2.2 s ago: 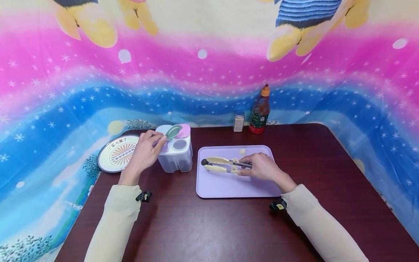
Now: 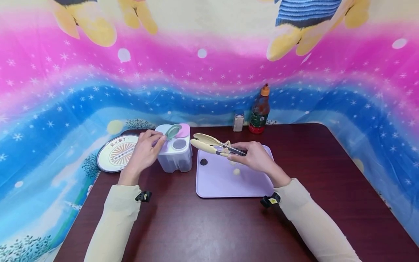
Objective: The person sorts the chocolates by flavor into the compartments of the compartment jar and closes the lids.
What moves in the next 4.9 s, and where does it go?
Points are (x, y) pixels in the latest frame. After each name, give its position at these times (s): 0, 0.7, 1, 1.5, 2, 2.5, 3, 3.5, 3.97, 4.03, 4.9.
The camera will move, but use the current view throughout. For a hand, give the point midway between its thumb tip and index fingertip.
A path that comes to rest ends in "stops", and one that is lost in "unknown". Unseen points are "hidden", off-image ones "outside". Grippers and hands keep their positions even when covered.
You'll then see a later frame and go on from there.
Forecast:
cream-tipped metal tongs: (223, 148) (209, 147) (209, 147) (211, 146) (223, 147) (226, 157) (226, 162) (226, 162) (227, 162) (227, 161) (223, 148)
dark chocolate piece: (197, 140) (182, 138) (182, 139) hidden hidden hidden hidden hidden hidden hidden hidden
dark chocolate piece: (204, 162) (204, 162) (204, 162) (204, 162) (204, 162) (204, 162) (204, 162) (205, 160) (205, 159) (205, 158) (197, 141)
right hand: (231, 153) (218, 151) (216, 151) (220, 150) (230, 151) (233, 160) (233, 164) (232, 165) (234, 164) (234, 164) (230, 153)

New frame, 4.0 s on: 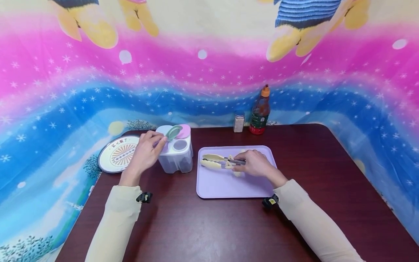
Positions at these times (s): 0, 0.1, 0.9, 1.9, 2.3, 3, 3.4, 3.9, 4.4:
cream-tipped metal tongs: (227, 162) (227, 162) (223, 149) (210, 146) (209, 147) (223, 148) (237, 149) (252, 149) (266, 149)
dark chocolate piece: (205, 159) (205, 159) (197, 142) (182, 138) hidden hidden hidden hidden hidden
right hand: (235, 165) (235, 165) (230, 153) (218, 150) (218, 150) (230, 151) (242, 152) (257, 152) (271, 154)

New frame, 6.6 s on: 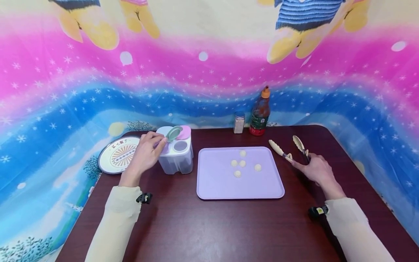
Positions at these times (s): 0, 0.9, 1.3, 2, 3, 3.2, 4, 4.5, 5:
right hand: (304, 159) (304, 163) (304, 157) (288, 150) (256, 144) (249, 143) (222, 140) (208, 138) (197, 135)

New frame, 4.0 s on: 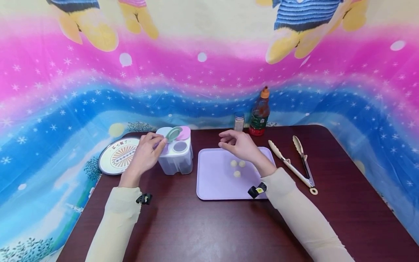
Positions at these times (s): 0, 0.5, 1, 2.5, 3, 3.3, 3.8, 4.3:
right hand: (221, 140) (207, 138) (196, 135) (184, 133) (187, 137) (186, 141) (186, 145) (186, 145)

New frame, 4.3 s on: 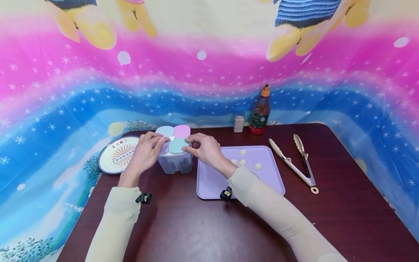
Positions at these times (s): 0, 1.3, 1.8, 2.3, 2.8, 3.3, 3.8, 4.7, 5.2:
left hand: (168, 139) (168, 140) (170, 146) (170, 147) (168, 149) stops
right hand: (185, 145) (186, 145) (191, 145) (196, 143) (197, 143) stops

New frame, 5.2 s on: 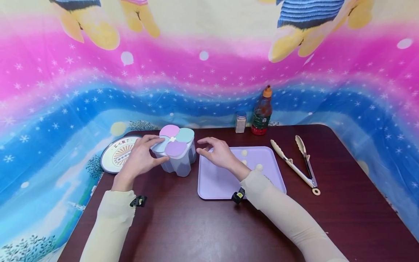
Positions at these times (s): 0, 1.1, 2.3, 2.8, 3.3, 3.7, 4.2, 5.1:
left hand: (168, 150) (172, 150) (175, 150) (175, 149) (172, 143) stops
right hand: (199, 147) (191, 144) (189, 149) (190, 146) (196, 143) (206, 140) (228, 136) (269, 137)

